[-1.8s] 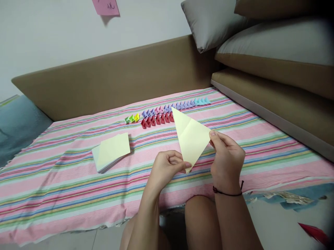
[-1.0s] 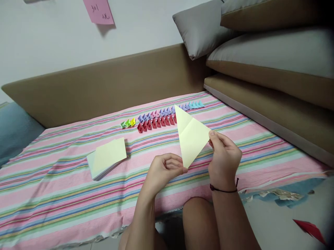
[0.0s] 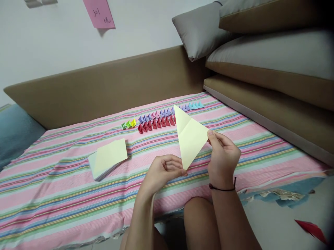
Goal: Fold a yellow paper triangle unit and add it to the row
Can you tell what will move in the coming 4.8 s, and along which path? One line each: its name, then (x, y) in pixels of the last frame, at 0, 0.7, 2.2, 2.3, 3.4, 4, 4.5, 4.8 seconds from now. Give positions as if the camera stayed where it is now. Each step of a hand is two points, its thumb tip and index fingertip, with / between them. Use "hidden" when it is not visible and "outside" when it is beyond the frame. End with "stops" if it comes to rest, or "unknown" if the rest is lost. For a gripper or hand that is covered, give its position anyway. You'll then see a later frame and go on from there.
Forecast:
pale yellow origami paper sheet: (190, 135) (169, 158) (159, 144) (161, 155) hidden hidden (194, 146) (185, 148)
left hand: (190, 176)/(185, 166) (170, 149)/(167, 148) (153, 146)/(158, 151) (150, 145)/(147, 142) unknown
right hand: (209, 131)/(210, 130) (182, 143)/(181, 141) (167, 152)/(165, 155) (170, 149)/(169, 153) outside unknown

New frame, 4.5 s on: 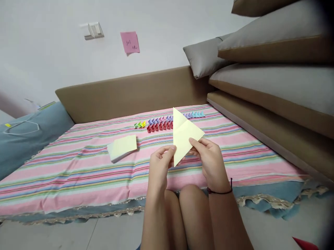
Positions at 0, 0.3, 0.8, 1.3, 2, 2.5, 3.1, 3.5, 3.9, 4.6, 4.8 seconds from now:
pale yellow origami paper sheet: (184, 135) (181, 141) (181, 156) (180, 149) (180, 150) (178, 152) (176, 150) (181, 147) (178, 150) (177, 146) (177, 144)
left hand: (177, 145)/(178, 149) (178, 152)/(177, 154) (164, 150)/(165, 151) (153, 153)/(162, 152) (159, 152)/(160, 146) (154, 153)/(156, 153) (181, 155)/(171, 143) (187, 158)/(178, 143) (163, 151)/(167, 146) (169, 154)/(164, 151) (165, 151)/(164, 146)
right hand: (189, 138)/(188, 140) (186, 145)/(188, 149) (190, 158)/(189, 159) (196, 154)/(191, 152) (194, 157)/(188, 153) (193, 160)/(185, 156) (183, 153)/(187, 157) (187, 151)/(189, 157) (192, 148)/(193, 153) (187, 149)/(185, 149) (189, 150)/(187, 150)

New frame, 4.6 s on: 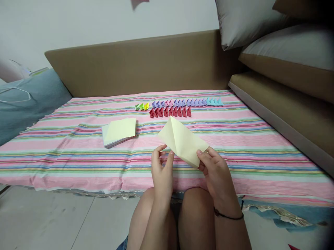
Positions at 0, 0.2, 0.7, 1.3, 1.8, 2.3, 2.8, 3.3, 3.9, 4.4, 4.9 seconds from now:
pale yellow origami paper sheet: (184, 142) (185, 140) (177, 148) (187, 159) (186, 160) (186, 160) (186, 159) (192, 155) (190, 153) (197, 140) (198, 182)
left hand: (172, 151)/(166, 145) (168, 148)/(167, 139) (185, 158)/(185, 144) (184, 156)/(178, 147) (184, 155)/(176, 146) (184, 155)/(178, 149) (184, 154)/(176, 146) (188, 157)/(182, 154) (181, 155)/(174, 150) (179, 151)/(184, 146) (191, 173)/(199, 170)
right hand: (198, 149)/(194, 147) (202, 152)/(199, 150) (191, 160)/(190, 163) (194, 152)/(199, 141) (192, 153)/(194, 151) (192, 153)/(194, 151) (193, 152)/(193, 151) (202, 150)/(203, 147) (201, 149)/(202, 147) (211, 151)/(222, 133) (204, 174)/(203, 182)

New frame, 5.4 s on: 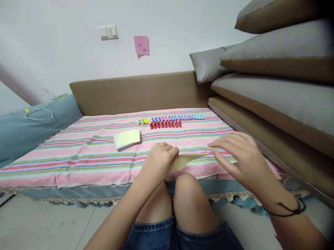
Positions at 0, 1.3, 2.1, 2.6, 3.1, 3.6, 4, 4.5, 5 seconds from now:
pale yellow origami paper sheet: (184, 160) (187, 168) (188, 166) (194, 146) (177, 132) (173, 136) (178, 134) (176, 133) (177, 136)
left hand: (177, 154)/(175, 159) (181, 162)/(185, 164) (183, 163)/(187, 163) (154, 137)/(156, 139) (171, 128)/(172, 132) (167, 130)/(172, 132) (167, 133)/(169, 132) (162, 132)/(168, 133) (183, 140)/(171, 129)
right hand: (213, 151)/(209, 149) (195, 163)/(192, 167) (195, 162)/(193, 168) (211, 147)/(208, 150) (184, 134)/(186, 127) (177, 143)/(179, 134) (185, 137)/(183, 138) (183, 142)/(180, 139) (179, 142)/(178, 143)

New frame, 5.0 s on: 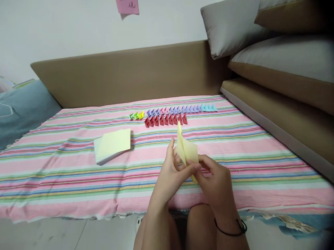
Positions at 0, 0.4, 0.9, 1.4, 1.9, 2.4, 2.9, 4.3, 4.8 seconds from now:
pale yellow origami paper sheet: (187, 151) (193, 148) (189, 153) (207, 151) (184, 152) (190, 160) stops
left hand: (200, 163)/(176, 136) (174, 147)/(173, 138) (177, 148)/(179, 145) (179, 148)/(172, 144) (201, 172)/(194, 148) (191, 156)/(190, 146) (195, 157)/(192, 151) (196, 158)/(191, 152) (197, 160)/(191, 156)
right hand: (191, 162)/(189, 162) (206, 154)/(203, 149) (200, 158)/(225, 140) (219, 153)/(220, 150) (196, 170)/(192, 166) (205, 156)/(205, 160) (203, 156)/(211, 147) (205, 155)/(205, 154) (205, 155)/(204, 156)

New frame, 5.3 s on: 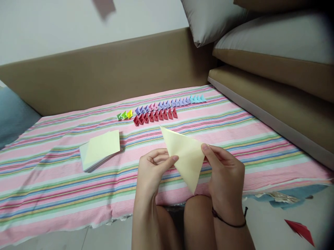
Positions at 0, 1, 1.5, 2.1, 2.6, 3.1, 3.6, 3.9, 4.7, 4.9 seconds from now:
pale yellow origami paper sheet: (187, 154) (183, 153) (182, 158) (178, 158) (176, 163) (176, 165) (181, 160) (185, 156) (190, 146) (193, 145)
left hand: (179, 156)/(174, 153) (171, 151)/(167, 149) (168, 150)/(166, 151) (157, 145)/(158, 148) (146, 144)/(147, 145) (142, 145)/(142, 145) (154, 145)/(164, 142) (180, 152)/(183, 160) (189, 159)/(186, 153) (192, 161)/(187, 152)
right hand: (204, 146)/(202, 148) (199, 146)/(199, 146) (197, 148)/(196, 148) (194, 150)/(193, 150) (191, 151)/(191, 151) (191, 152)/(191, 153) (197, 149)/(197, 149) (202, 146)/(201, 147) (211, 142)/(209, 142) (213, 141)/(213, 142)

